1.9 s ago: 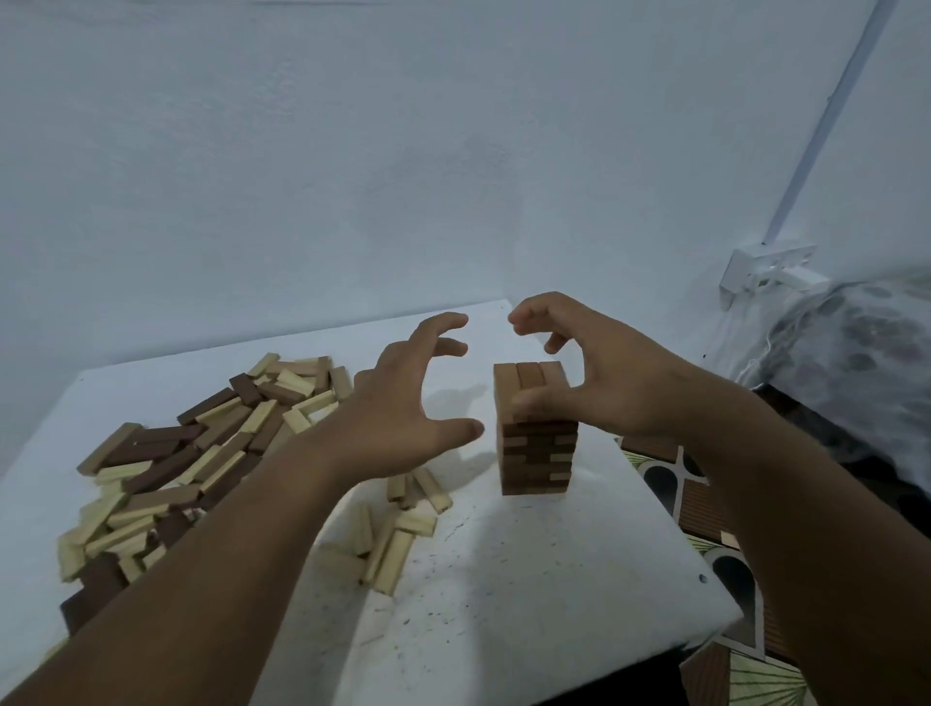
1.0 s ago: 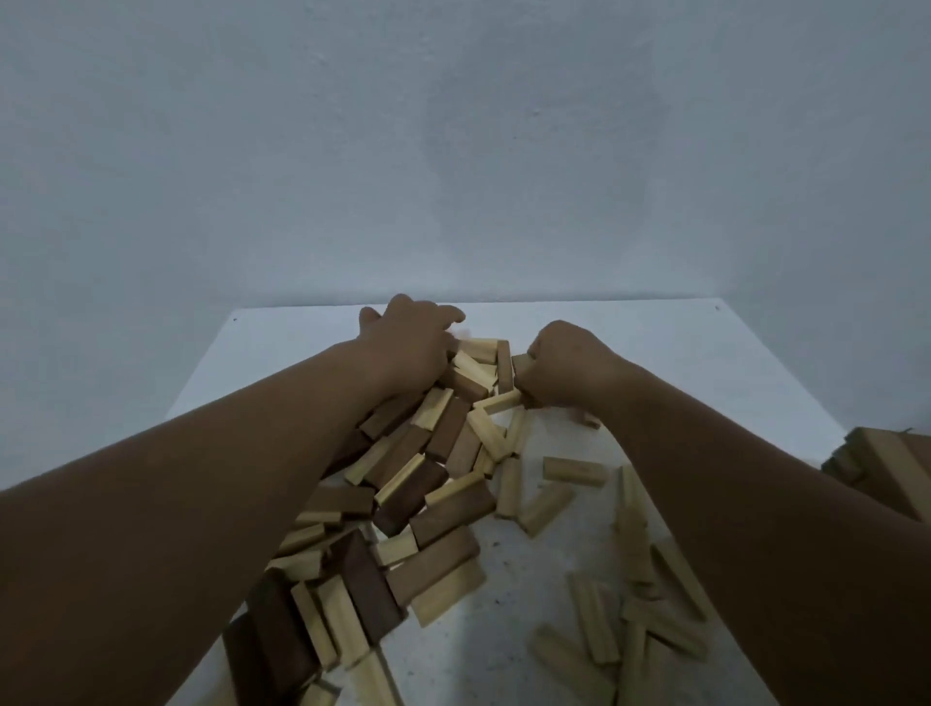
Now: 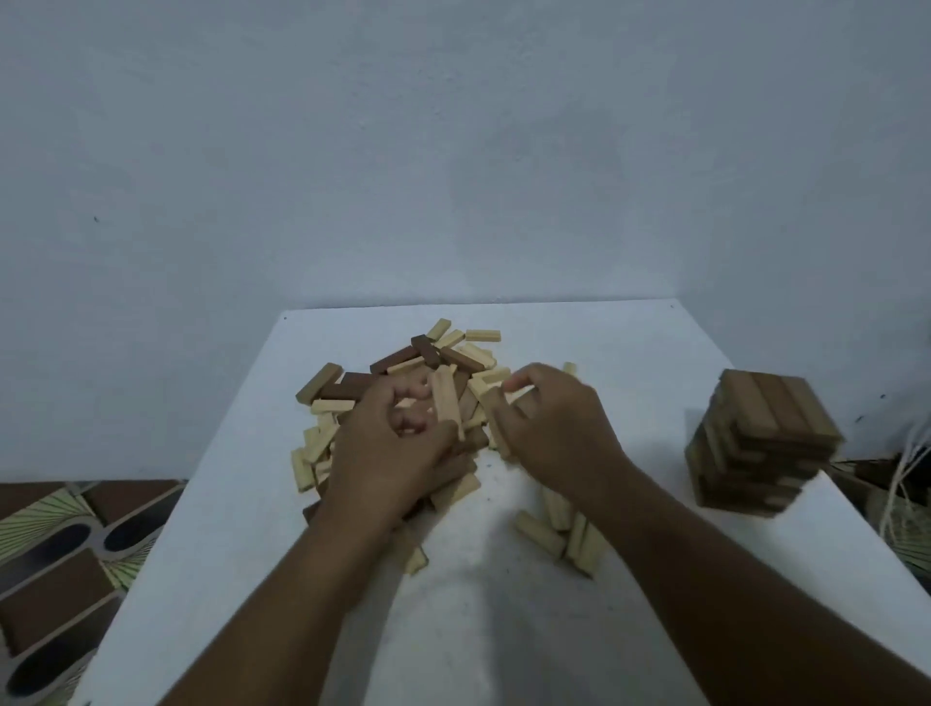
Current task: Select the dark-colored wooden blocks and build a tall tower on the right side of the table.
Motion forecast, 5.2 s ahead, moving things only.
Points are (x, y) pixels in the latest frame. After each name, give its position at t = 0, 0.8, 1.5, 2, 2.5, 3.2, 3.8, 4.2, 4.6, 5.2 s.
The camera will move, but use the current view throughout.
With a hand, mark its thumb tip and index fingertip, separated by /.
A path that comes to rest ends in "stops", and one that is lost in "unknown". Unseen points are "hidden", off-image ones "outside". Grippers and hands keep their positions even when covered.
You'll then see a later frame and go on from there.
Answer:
light brown wooden block: (445, 400) (478, 643) (484, 652) (496, 648) (492, 641) (496, 667) (516, 677) (514, 671) (559, 565) (788, 404)
light brown wooden block: (496, 412) (543, 662) (534, 648) (521, 629) (516, 619) (513, 636) (515, 640) (514, 635) (552, 530) (774, 378)
light brown wooden block: hidden (589, 629) (569, 638) (547, 614) (540, 606) (524, 607) (516, 606) (514, 605) (547, 503) (766, 354)
left hand: (448, 424)/(432, 393) (495, 610)/(484, 638) (481, 654)/(495, 622) (493, 664)/(502, 619) (479, 644)/(493, 614) (523, 696)/(482, 630) (488, 702)/(482, 603) (487, 704)/(498, 597) (528, 610)/(457, 502) (743, 416)/(709, 352)
right hand: (498, 393)/(506, 394) (568, 653)/(574, 600) outside/(533, 608) (522, 687)/(524, 606) (525, 676)/(522, 607) outside/(531, 647) outside/(548, 631) outside/(558, 623) (604, 594)/(653, 523) (846, 430)/(913, 377)

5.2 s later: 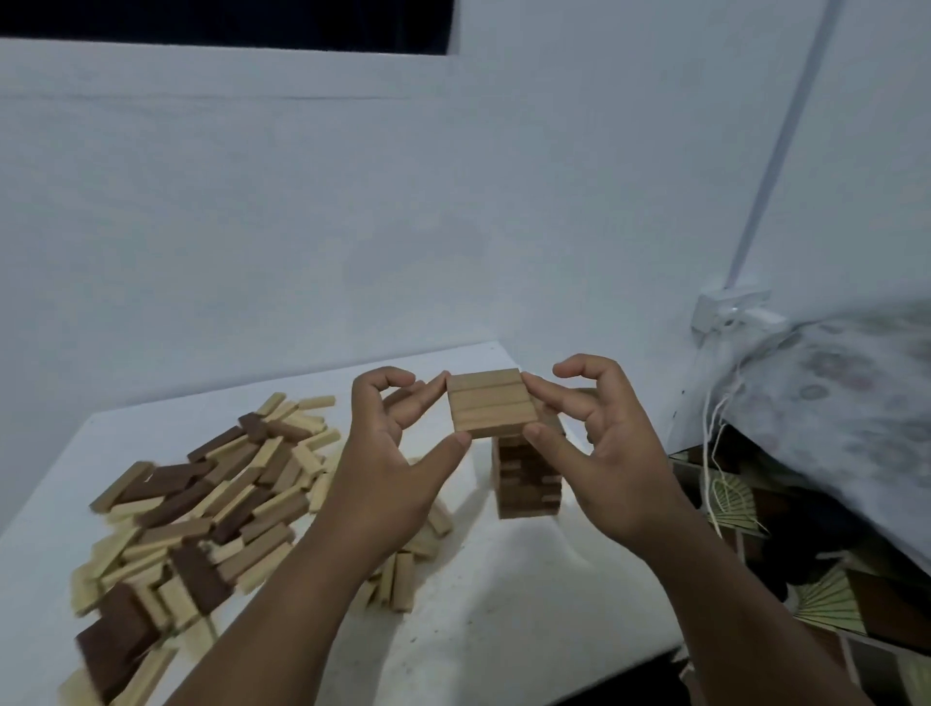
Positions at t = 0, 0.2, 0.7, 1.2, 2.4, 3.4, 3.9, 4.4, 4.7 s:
light brown wooden block: (495, 416) (521, 405) (530, 418) stops
light brown wooden block: (489, 397) (516, 389) (525, 403) stops
light brown wooden block: (484, 380) (511, 374) (521, 389) stops
dark brown wooden block: (103, 659) (103, 659) (103, 659) (103, 659) (108, 654) hidden hidden (293, 696) (298, 693)
dark brown wooden block: (128, 620) (128, 620) (128, 620) (128, 620) (128, 620) (57, 659) (217, 665) (321, 682) (329, 676)
dark brown wooden block: (199, 576) (199, 576) (199, 576) (199, 576) (199, 576) (185, 563) (275, 629) (371, 636) (356, 645)
left hand: (460, 433)/(421, 387) (493, 419)/(457, 375) (502, 429)/(473, 383) (504, 448)/(463, 371) (125, 673)/(70, 598) (99, 686)/outside outside/(167, 623) outside/(283, 681) outside/(284, 678)
right hand: (530, 428)/(554, 380) (552, 417)/(577, 374) (554, 426)/(576, 380) (559, 443)/(583, 389) (148, 645)/(114, 587) (161, 581)/(192, 567) (245, 628)/(278, 615) (356, 668)/(346, 619) (324, 678)/(332, 632)

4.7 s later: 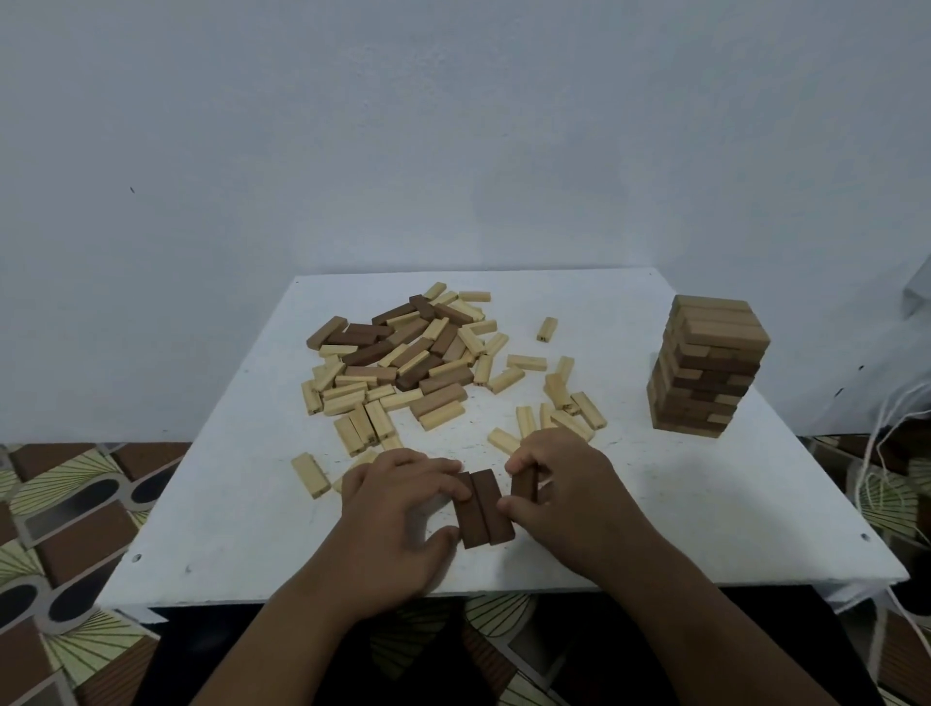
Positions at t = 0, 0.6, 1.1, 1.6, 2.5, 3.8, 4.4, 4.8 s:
dark brown wooden block: (468, 511) (468, 510) (461, 508) (460, 506) (635, 309) (703, 303) stops
dark brown wooden block: (493, 507) (492, 507) (485, 505) (484, 503) (660, 312) (727, 306) stops
dark brown wooden block: (524, 488) (512, 494) (507, 500) (506, 498) (706, 301) (773, 296) (743, 293) (743, 293)
left hand: (457, 533)/(471, 491) (492, 554)/(479, 487) (480, 546)/(476, 472) (482, 545)/(476, 462) (656, 349)/(639, 264) (724, 325)/(715, 248) (623, 298)/(630, 228) (434, 321)/(439, 295)
right hand: (497, 503)/(507, 471) (502, 527)/(494, 473) (499, 539)/(488, 474) (497, 538)/(477, 466) (682, 349)/(687, 274) (737, 332)/(746, 265) (664, 268)/(672, 226) (502, 313)/(501, 298)

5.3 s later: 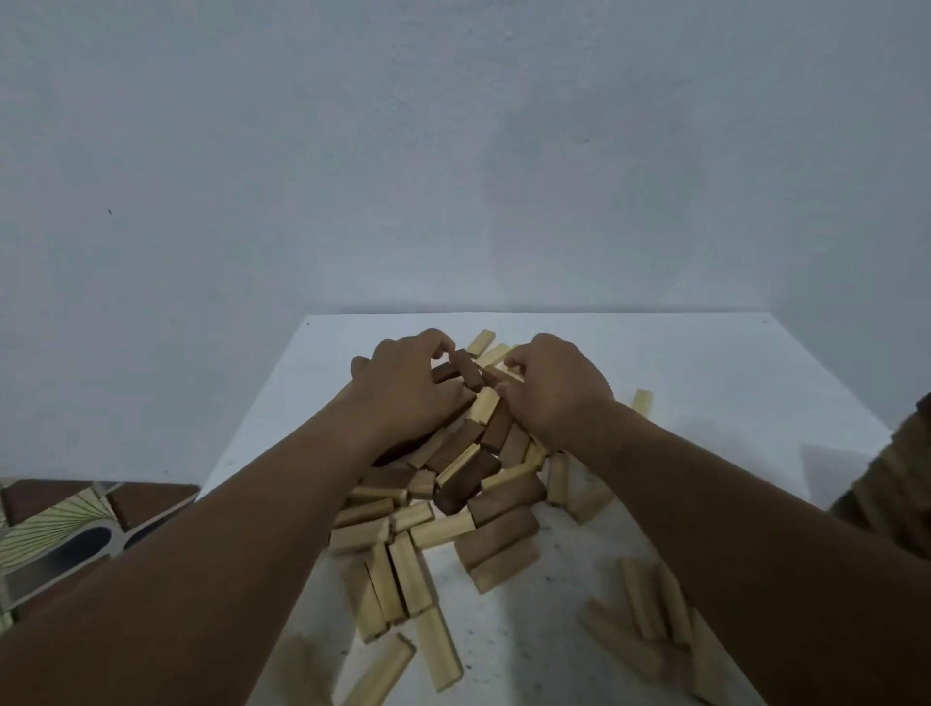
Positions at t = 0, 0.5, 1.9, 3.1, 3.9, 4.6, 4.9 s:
dark brown wooden block: (467, 368) (470, 363) outside outside outside outside outside
medium brown wooden block: (502, 377) (530, 320) outside outside outside outside outside
medium brown wooden block: (498, 426) (498, 426) outside outside outside outside outside
left hand: (463, 376)/(460, 350) (484, 362)/(455, 345) outside/(531, 694) outside outside outside outside
right hand: (502, 376)/(507, 369) (539, 308)/(540, 309) outside outside outside outside outside

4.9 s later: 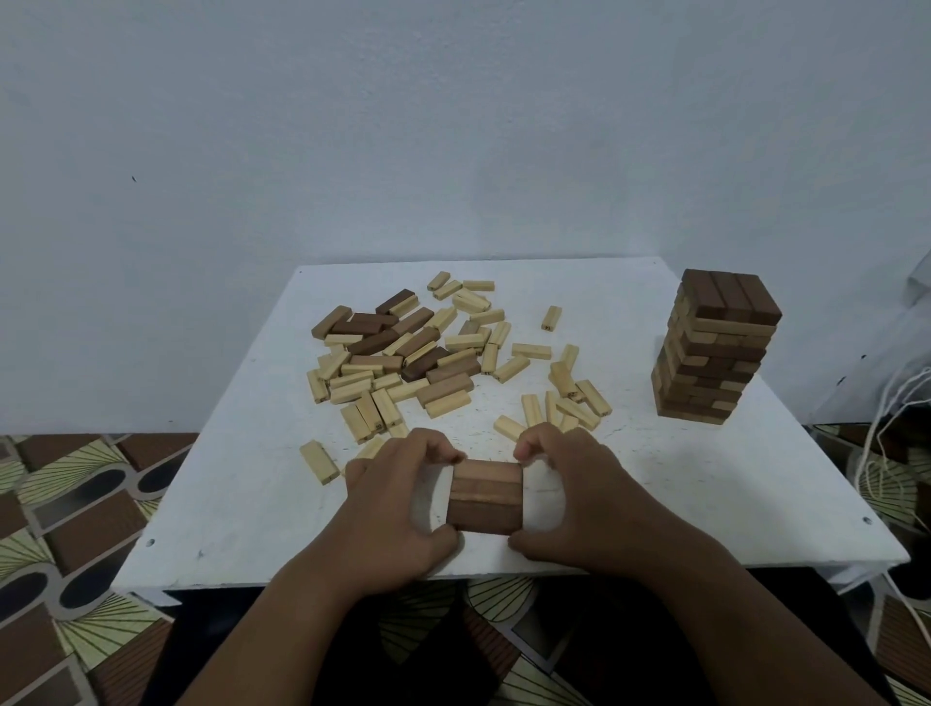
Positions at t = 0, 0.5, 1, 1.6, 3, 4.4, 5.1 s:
dark brown wooden block: (484, 515) (513, 409) (701, 278) (742, 285) (739, 295) stops
medium brown wooden block: (487, 472) (509, 367) (694, 238) (734, 255) (726, 266) stops
medium brown wooden block: (486, 492) (511, 386) (698, 255) (739, 268) (732, 278) stops
left hand: (458, 529)/(456, 454) (479, 427)/(426, 370) (658, 288)/(617, 231) (712, 287)/(681, 234) (714, 262)/(682, 255) (424, 306)/(433, 310) (426, 360)/(425, 355)
right hand: (510, 545)/(513, 462) (541, 431)/(564, 373) (738, 302)/(788, 254) (773, 302)/(821, 261) (825, 277)/(773, 271) (498, 304)/(494, 277) (484, 372)/(468, 369)

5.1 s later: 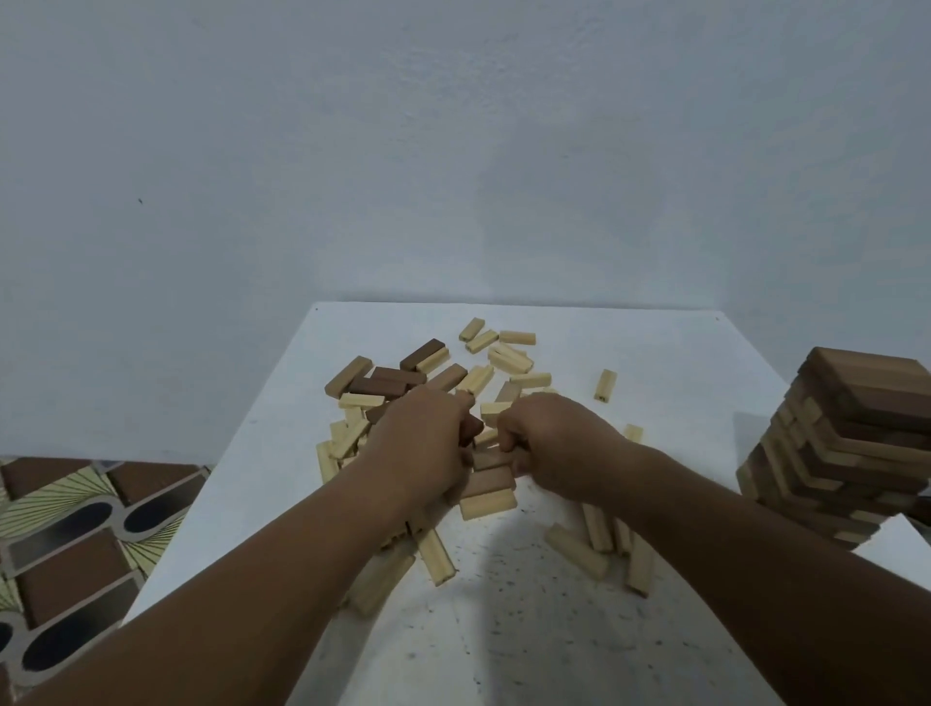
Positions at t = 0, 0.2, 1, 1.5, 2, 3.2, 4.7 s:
dark brown wooden block: (468, 428) (469, 427) (416, 410) (422, 422) (457, 490) (514, 634) (518, 632)
medium brown wooden block: (493, 457) (521, 429) hidden hidden (570, 490) (592, 651) (589, 655)
light brown wooden block: (508, 393) (508, 393) (503, 394) (518, 423) (539, 464) (550, 638) (550, 639)
left hand: (461, 440)/(459, 434) (473, 439)/(471, 431) (397, 404)/(413, 413) (401, 413)/(420, 420) (444, 480)/(465, 461) (515, 643)/(520, 628) outside/(522, 588)
right hand: (528, 456)/(511, 453) (545, 425)/(522, 430) (534, 382)/(486, 386) (535, 398)/(522, 397) (552, 485)/(546, 477) (580, 611)/(574, 586) (565, 700)/(574, 627)

